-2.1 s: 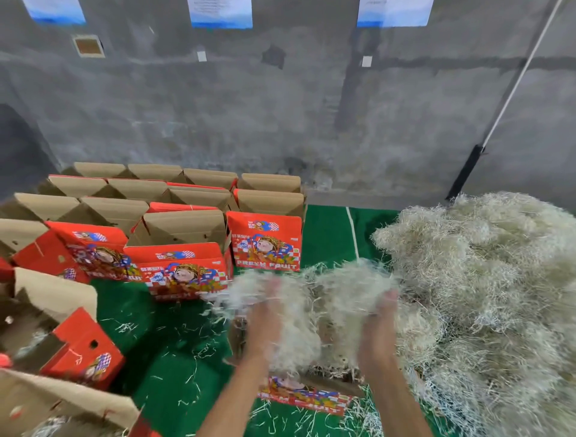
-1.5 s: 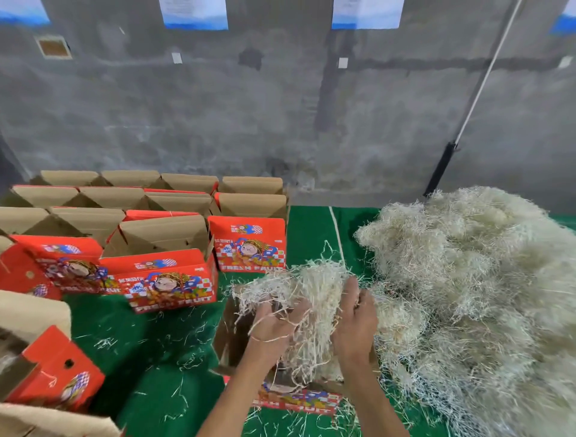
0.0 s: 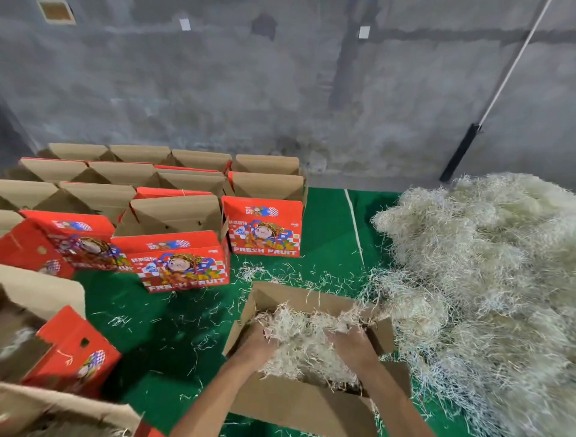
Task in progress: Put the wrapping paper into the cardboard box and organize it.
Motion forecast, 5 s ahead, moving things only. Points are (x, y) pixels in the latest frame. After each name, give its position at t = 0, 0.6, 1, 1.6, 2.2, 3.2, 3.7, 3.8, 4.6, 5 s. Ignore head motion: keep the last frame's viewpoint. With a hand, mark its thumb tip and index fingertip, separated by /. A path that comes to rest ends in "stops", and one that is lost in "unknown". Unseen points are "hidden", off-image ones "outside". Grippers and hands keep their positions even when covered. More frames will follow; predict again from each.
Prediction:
bunch of shredded wrapping paper: (306, 342) (304, 333) (302, 338) (292, 355) (291, 355) (293, 355) (303, 344) (302, 345) (304, 342) (302, 351)
left hand: (283, 342)/(267, 323) (284, 357)/(290, 338) (285, 356)/(286, 353) (264, 376)/(268, 346) (256, 374)/(260, 361) (311, 345)/(311, 356) (305, 348)/(307, 350) (302, 358)/(302, 355) (290, 327)/(290, 335) (285, 350)/(283, 351)
right hand: (326, 331)/(342, 330) (323, 346)/(315, 337) (313, 359)/(315, 355) (317, 380)/(313, 352) (331, 365)/(333, 364) (325, 384)/(324, 371) (324, 367)/(326, 359) (331, 351)/(338, 359) (303, 319)/(316, 340) (328, 347)/(324, 349)

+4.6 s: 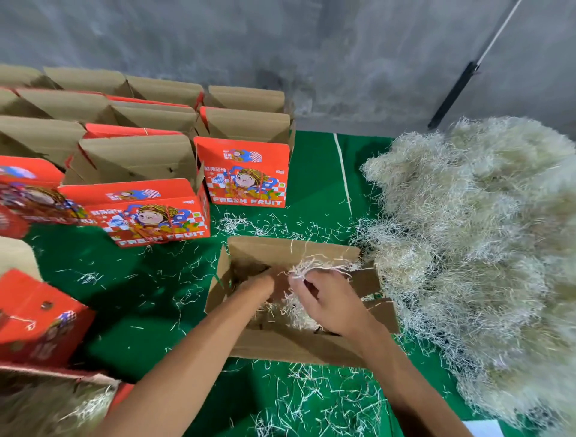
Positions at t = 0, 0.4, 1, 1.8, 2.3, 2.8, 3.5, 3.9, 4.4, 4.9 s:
red cardboard fruit box: (299, 302) (299, 302) (299, 302) (299, 302) (299, 302) (299, 302) (303, 309) (303, 304) (248, 306) (104, 318)
bunch of shredded wrapping paper: (295, 302) (292, 308) (282, 308) (281, 308) (285, 308) (288, 311) (59, 326) stops
left hand: (278, 282)/(278, 290) (273, 305)/(271, 305) (245, 320)/(266, 291) (254, 308)/(256, 297) (252, 313)/(253, 310) (260, 330)/(253, 329) (361, 288)/(361, 285) (393, 344)/(375, 323) (296, 346)/(311, 332) (133, 349)/(143, 342)
right hand: (294, 277)/(308, 298) (318, 301)/(314, 303) (298, 332)/(302, 317) (297, 313)/(293, 299) (316, 314)/(316, 313) (324, 320)/(322, 319) (382, 267)/(375, 269) (389, 285)/(388, 274) (311, 292)/(313, 272) (164, 303)/(165, 290)

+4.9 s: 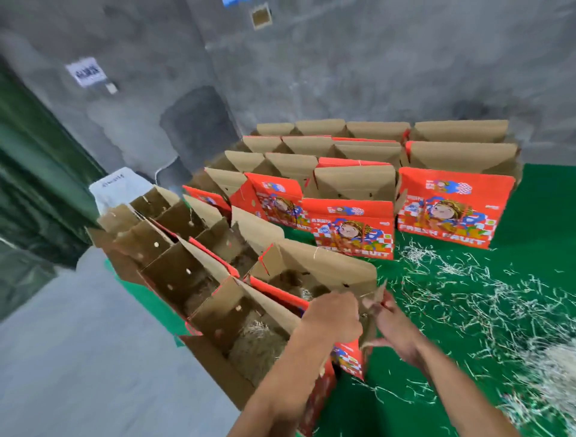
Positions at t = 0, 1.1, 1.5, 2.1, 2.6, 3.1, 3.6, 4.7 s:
red cardboard fruit box: (315, 297) (288, 280) stops
red cardboard fruit box: (351, 213) (349, 203) (351, 209) (436, 268) (513, 304) (497, 285) hidden hidden
left hand: (348, 325)/(352, 324) (364, 207)/(366, 194) (355, 214)/(363, 213) (469, 289)/(454, 299) outside/(542, 340) (368, 229)/(367, 229) (262, 186)/(264, 187) (250, 186)/(248, 184)
right hand: (368, 300)/(367, 291) (371, 202)/(368, 191) (392, 215)/(383, 220) (512, 303)/(502, 309) outside (381, 234)/(380, 227) (261, 177)/(263, 176) (286, 179)/(287, 180)

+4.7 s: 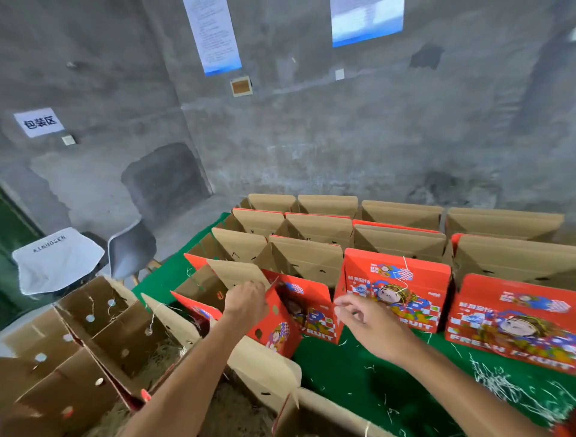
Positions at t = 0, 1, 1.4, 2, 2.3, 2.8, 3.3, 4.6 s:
red cardboard fruit box: (236, 306) (445, 395) (424, 351) (431, 333) stops
left hand: (261, 297)/(257, 291) outside outside outside outside outside outside outside
right hand: (336, 306)/(332, 303) outside outside outside outside outside outside outside

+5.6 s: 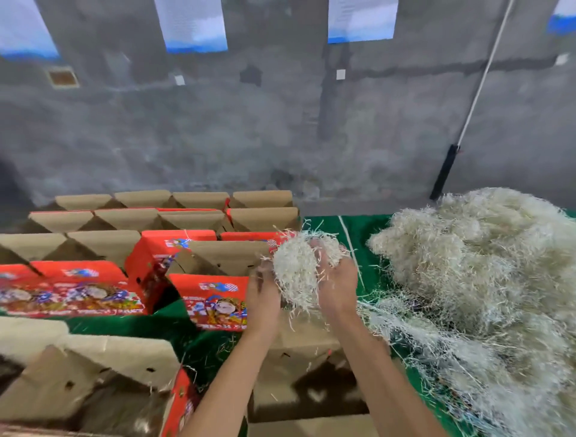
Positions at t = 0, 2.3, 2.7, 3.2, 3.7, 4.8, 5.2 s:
bunch of shredded wrapping paper: (303, 266) (344, 316) (334, 319) (309, 352) (309, 351) (317, 355) (316, 345)
left hand: (270, 271)/(273, 263) (330, 296)/(335, 307) (325, 303)/(306, 305) (277, 328)/(274, 348) (283, 312)/(278, 321) (308, 319)/(300, 320) (308, 313)/(311, 320)
right hand: (321, 243)/(324, 271) (417, 294)/(437, 293) (337, 301)/(344, 319) (326, 320)/(334, 339) (364, 321)/(346, 361) (336, 359)/(332, 346) (322, 316)/(312, 329)

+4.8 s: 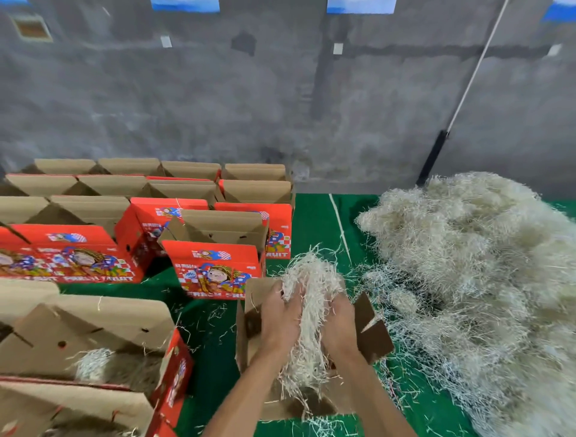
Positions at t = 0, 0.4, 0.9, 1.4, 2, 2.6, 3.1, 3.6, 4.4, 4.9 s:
bunch of shredded wrapping paper: (309, 315) (308, 304) (310, 307) (312, 297) (309, 319) (306, 315) (298, 317) (309, 327) (306, 348) (297, 355)
left hand: (303, 280)/(293, 283) (303, 274)/(304, 283) (299, 271)/(294, 281) (248, 263)/(253, 277) (315, 273)/(299, 279) (282, 273)/(279, 291) (267, 277)/(257, 266) (267, 284)/(261, 297) (285, 331)/(289, 337) (283, 350)/(285, 351)
right hand: (325, 319)/(322, 308) (315, 278)/(305, 292) (327, 287)/(322, 295) (375, 273)/(365, 293) (323, 279)/(312, 279) (340, 272)/(341, 303) (336, 280)/(341, 306) (349, 284)/(350, 291) (324, 334)/(318, 335) (310, 354)/(309, 351)

